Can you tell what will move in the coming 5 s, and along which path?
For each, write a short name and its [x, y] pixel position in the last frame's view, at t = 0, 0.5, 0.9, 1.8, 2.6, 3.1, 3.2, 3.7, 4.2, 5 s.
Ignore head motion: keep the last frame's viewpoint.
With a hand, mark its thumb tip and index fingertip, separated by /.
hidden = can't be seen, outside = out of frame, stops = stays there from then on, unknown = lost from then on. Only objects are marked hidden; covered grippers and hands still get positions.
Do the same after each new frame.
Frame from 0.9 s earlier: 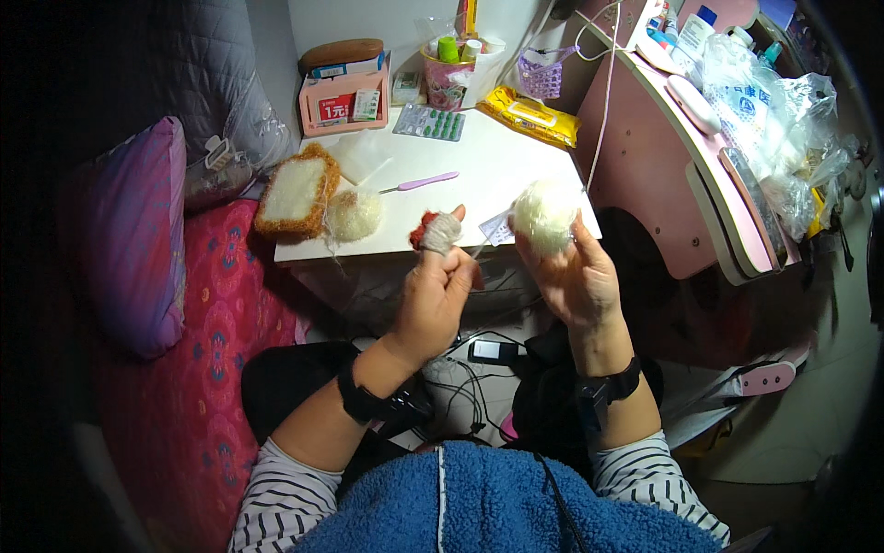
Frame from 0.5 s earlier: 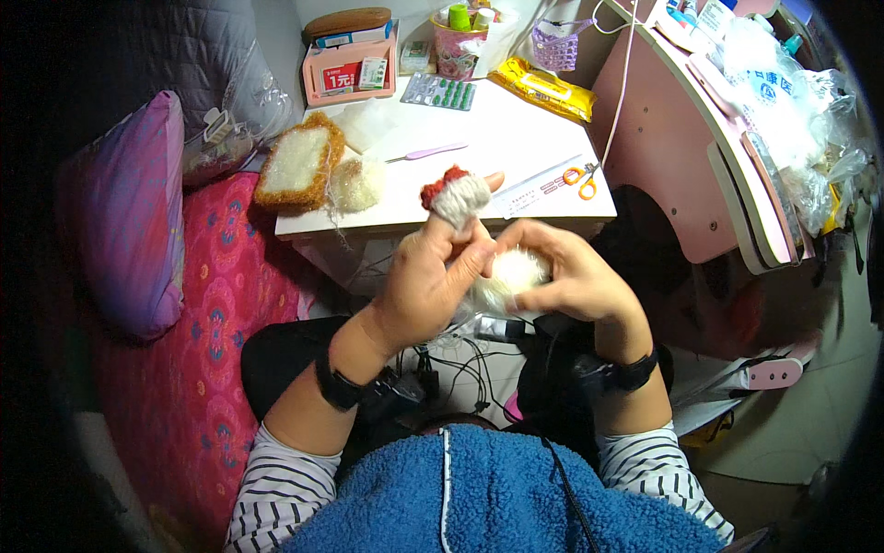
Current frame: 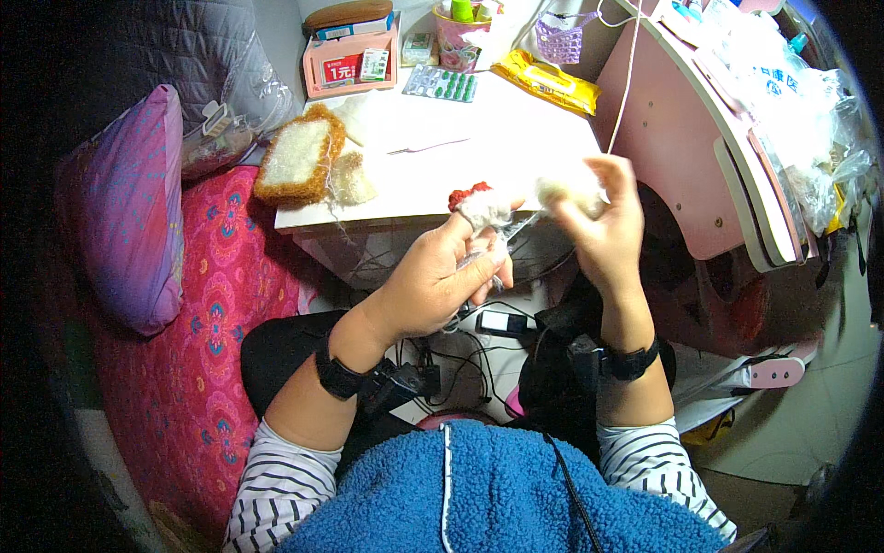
fluffy cream yarn ball: [569, 194] [656, 252] [847, 301] [860, 336] [852, 318] [793, 413] [843, 412] [804, 290] [686, 187] [576, 131]
left hand: [504, 252]/[516, 203] [464, 214]/[485, 197] [395, 219]/[424, 188] [224, 198]/[222, 181] [194, 207]/[196, 201] [334, 221]/[305, 179] [403, 209]/[361, 133] [611, 320]/[580, 261] [533, 274]/[527, 213] [347, 169]/[341, 150]
right hand: [556, 195]/[585, 161] [687, 222]/[633, 190] [847, 301]/[856, 238] [854, 359]/[865, 309] [853, 325]/[857, 314] [795, 422]/[785, 234] [831, 403]/[831, 221] [764, 273]/[803, 144] [700, 211]/[673, 140] [565, 134]/[585, 116]

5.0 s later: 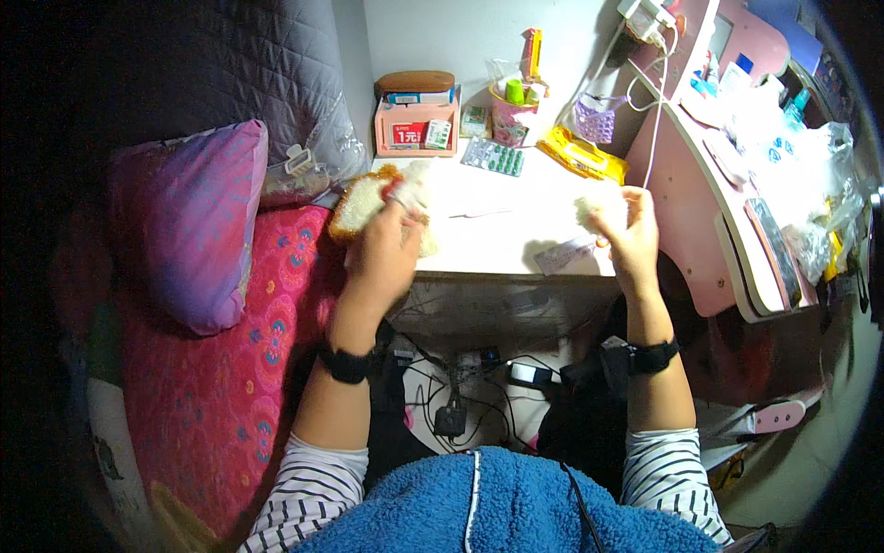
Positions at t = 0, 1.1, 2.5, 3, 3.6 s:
fluffy cream yarn ball: [602, 210] [554, 199] stops
small cream crochet piece with brown trim: [427, 239] [439, 233] [509, 271] [526, 298] [567, 281]
lilac crochet hook: [482, 213] hidden [547, 251] [583, 281] [621, 265]
left hand: [416, 226]/[411, 209] [429, 243]/[425, 201] [495, 252]/[491, 202] [525, 271]/[512, 219] [554, 315]/[551, 305]
right hand: [594, 211]/[612, 195] [469, 220]/[471, 220] [600, 236]/[621, 213] [556, 268]/[545, 262] [602, 250]/[596, 233]

